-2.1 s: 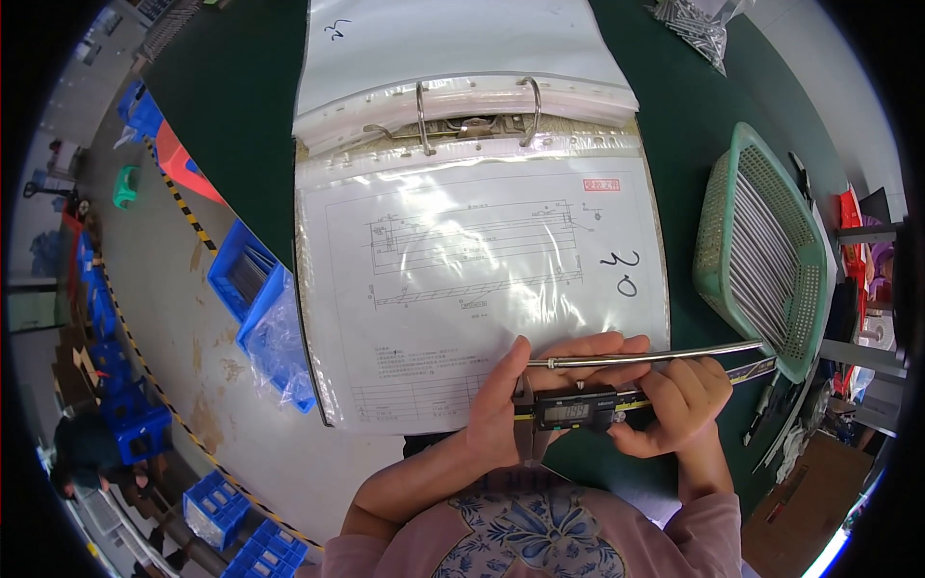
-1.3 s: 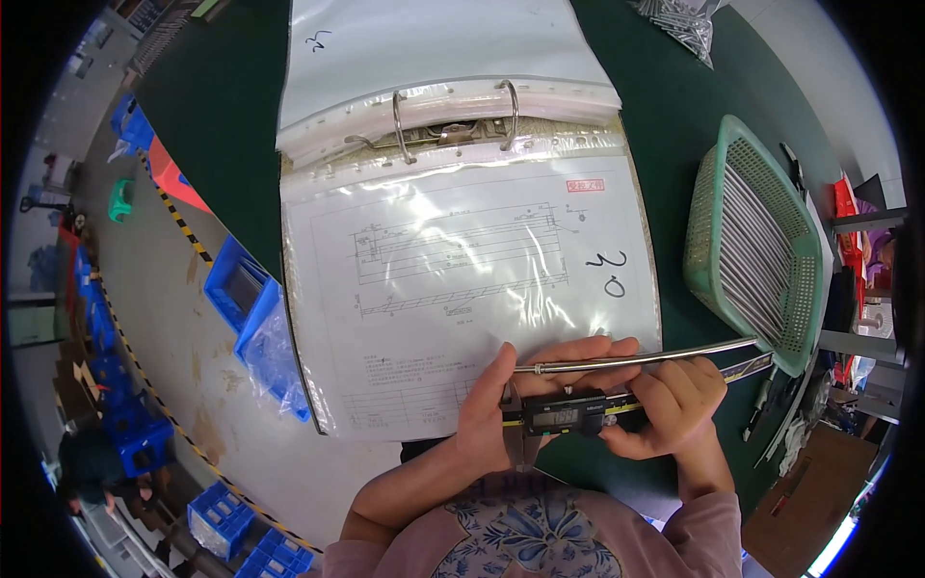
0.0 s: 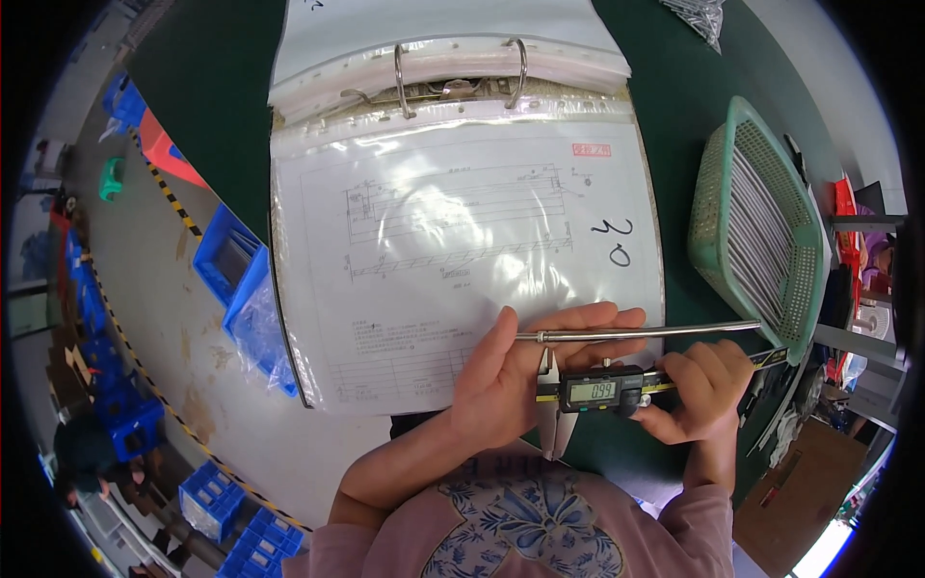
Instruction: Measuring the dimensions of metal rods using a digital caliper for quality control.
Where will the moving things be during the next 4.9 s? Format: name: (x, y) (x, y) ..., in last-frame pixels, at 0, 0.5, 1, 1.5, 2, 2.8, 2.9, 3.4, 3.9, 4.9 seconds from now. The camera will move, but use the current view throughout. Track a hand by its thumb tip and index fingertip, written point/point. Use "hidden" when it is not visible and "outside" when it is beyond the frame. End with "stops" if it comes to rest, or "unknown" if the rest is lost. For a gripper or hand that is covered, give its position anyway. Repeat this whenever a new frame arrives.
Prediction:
shiny metal rod: (645, 332) (618, 330) (611, 337) (615, 345) (625, 352) (620, 352) (627, 352) (618, 349) stops
digital caliper: (624, 387) (627, 412) (652, 412) (618, 406) (610, 403) (597, 407) (611, 402) (605, 393) (607, 393) (601, 399)
left hand: (508, 301)/(615, 304) (517, 303)/(609, 303) (543, 323)/(603, 303) (467, 320)/(581, 316) (484, 325)/(592, 328) (471, 325)/(577, 330) (491, 325)/(589, 329) (487, 323)/(585, 328) unknown
right hand: (626, 407)/(672, 367) (633, 417)/(678, 377) (647, 423)/(688, 379) (613, 422)/(663, 374) (606, 423)/(659, 377) (607, 419)/(648, 379) (613, 415)/(654, 376) (611, 408)/(650, 372) (612, 411)/(650, 371) (602, 411)/(662, 383)

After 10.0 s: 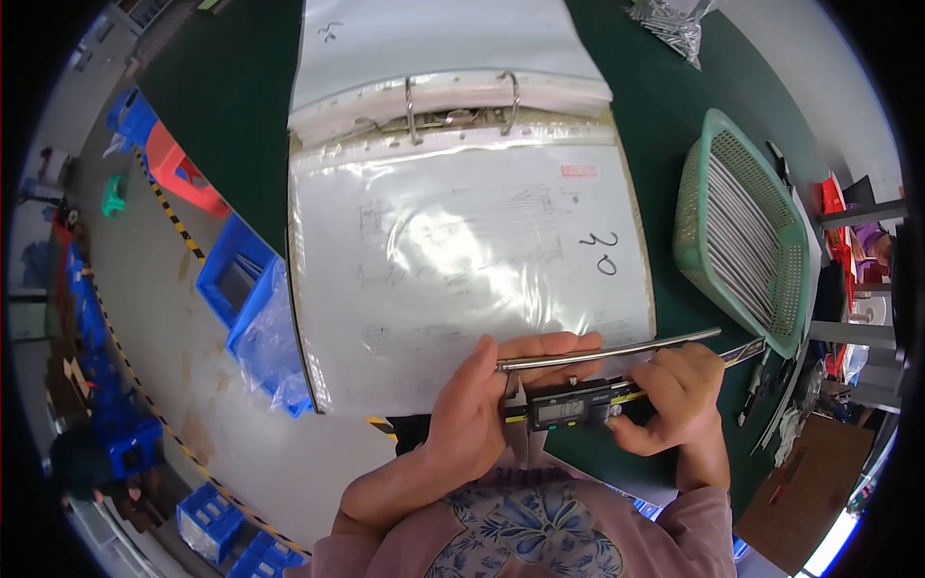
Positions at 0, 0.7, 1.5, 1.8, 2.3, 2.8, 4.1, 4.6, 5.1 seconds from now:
shiny metal rod: (616, 351) (607, 351) (460, 342) (477, 364) (467, 391) (389, 365) (367, 361) (371, 358) (355, 358)
digital caliper: (596, 400) (589, 404) (613, 413) (611, 431) (596, 448) (595, 405) (594, 397) (594, 396) (604, 395)
left hand: (481, 333)/(574, 337) (467, 333)/(564, 336) (263, 345)/(341, 331) (280, 336)/(357, 338) (503, 411)/(547, 346) (462, 358)/(509, 346) (431, 353)/(472, 334) (428, 345)/(472, 330) (436, 341)/(470, 326)
right hand: (614, 410)/(641, 378) (609, 411)/(637, 376) (643, 350)/(671, 321) (628, 361)/(646, 330) (620, 373)/(636, 358) (615, 387)/(645, 335) (613, 404)/(638, 365) (612, 406)/(636, 365) (613, 408)/(654, 372)

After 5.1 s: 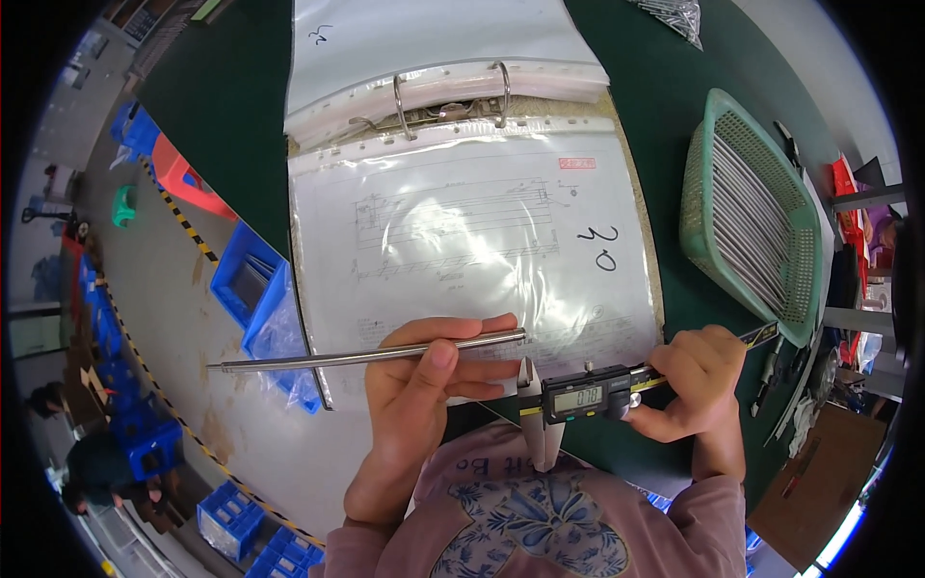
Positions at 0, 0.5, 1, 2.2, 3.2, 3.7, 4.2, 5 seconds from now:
digital caliper: (613, 389) (611, 387) (611, 387) (607, 387) (612, 388) (608, 387) (608, 388) (643, 336)
right hand: (622, 401)/(664, 365) (620, 404)/(658, 364) (623, 404)/(656, 364) (624, 401)/(655, 364) (622, 403)/(664, 366) (628, 402)/(657, 363) (625, 401)/(659, 366) (634, 378)/(667, 344)

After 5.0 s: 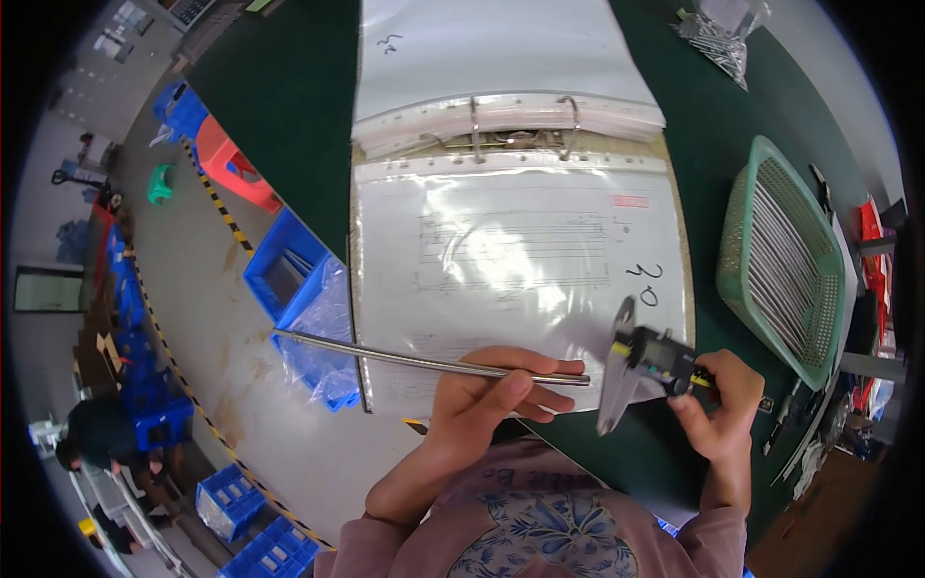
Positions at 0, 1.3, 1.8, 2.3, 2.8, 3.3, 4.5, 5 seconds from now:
digital caliper: (673, 367) (680, 385) (683, 363) (676, 366) (676, 364) (660, 365) (645, 354) (646, 355)
left hand: (520, 373)/(547, 360) (517, 390)/(542, 382) (515, 385)/(539, 380) (511, 387)/(533, 383) stops
right hand: (662, 406)/(695, 376) (667, 399)/(702, 361) (668, 383)/(699, 342) (664, 388)/(697, 348) (663, 383)/(698, 354) (656, 387)/(693, 363) (645, 378)/(676, 367) (646, 380)/(676, 368)

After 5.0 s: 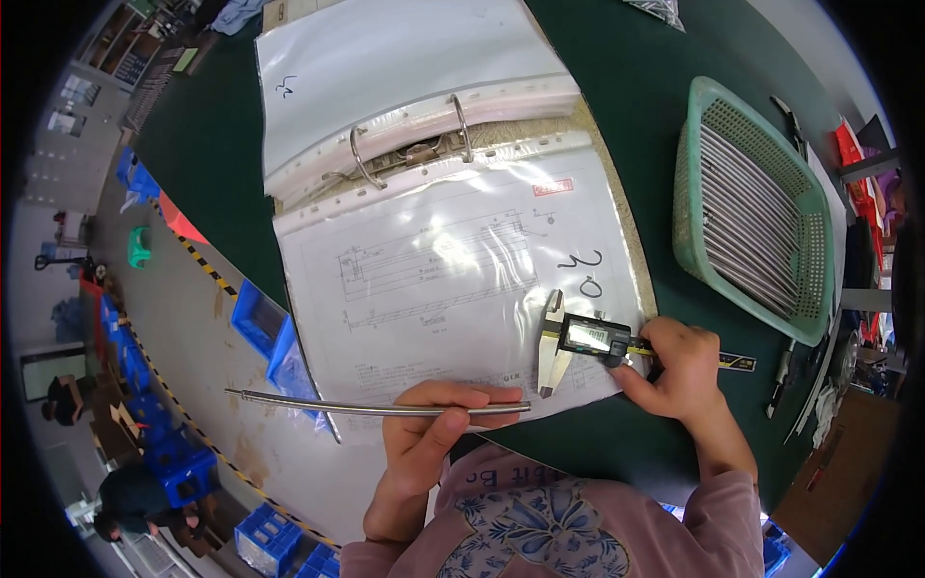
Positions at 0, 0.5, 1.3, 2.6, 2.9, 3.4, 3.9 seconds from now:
shiny metal rod: (371, 410) (372, 407) (372, 408) (374, 393) stops
digital caliper: (616, 342) (616, 342) (619, 345) (653, 356) (648, 361) (645, 363) (633, 358)
right hand: (619, 369)/(651, 351) (614, 371)/(653, 351) (601, 380)/(663, 357) (648, 368)/(668, 304) (638, 382)/(660, 321) (633, 384)/(656, 336) (626, 386)/(662, 349)

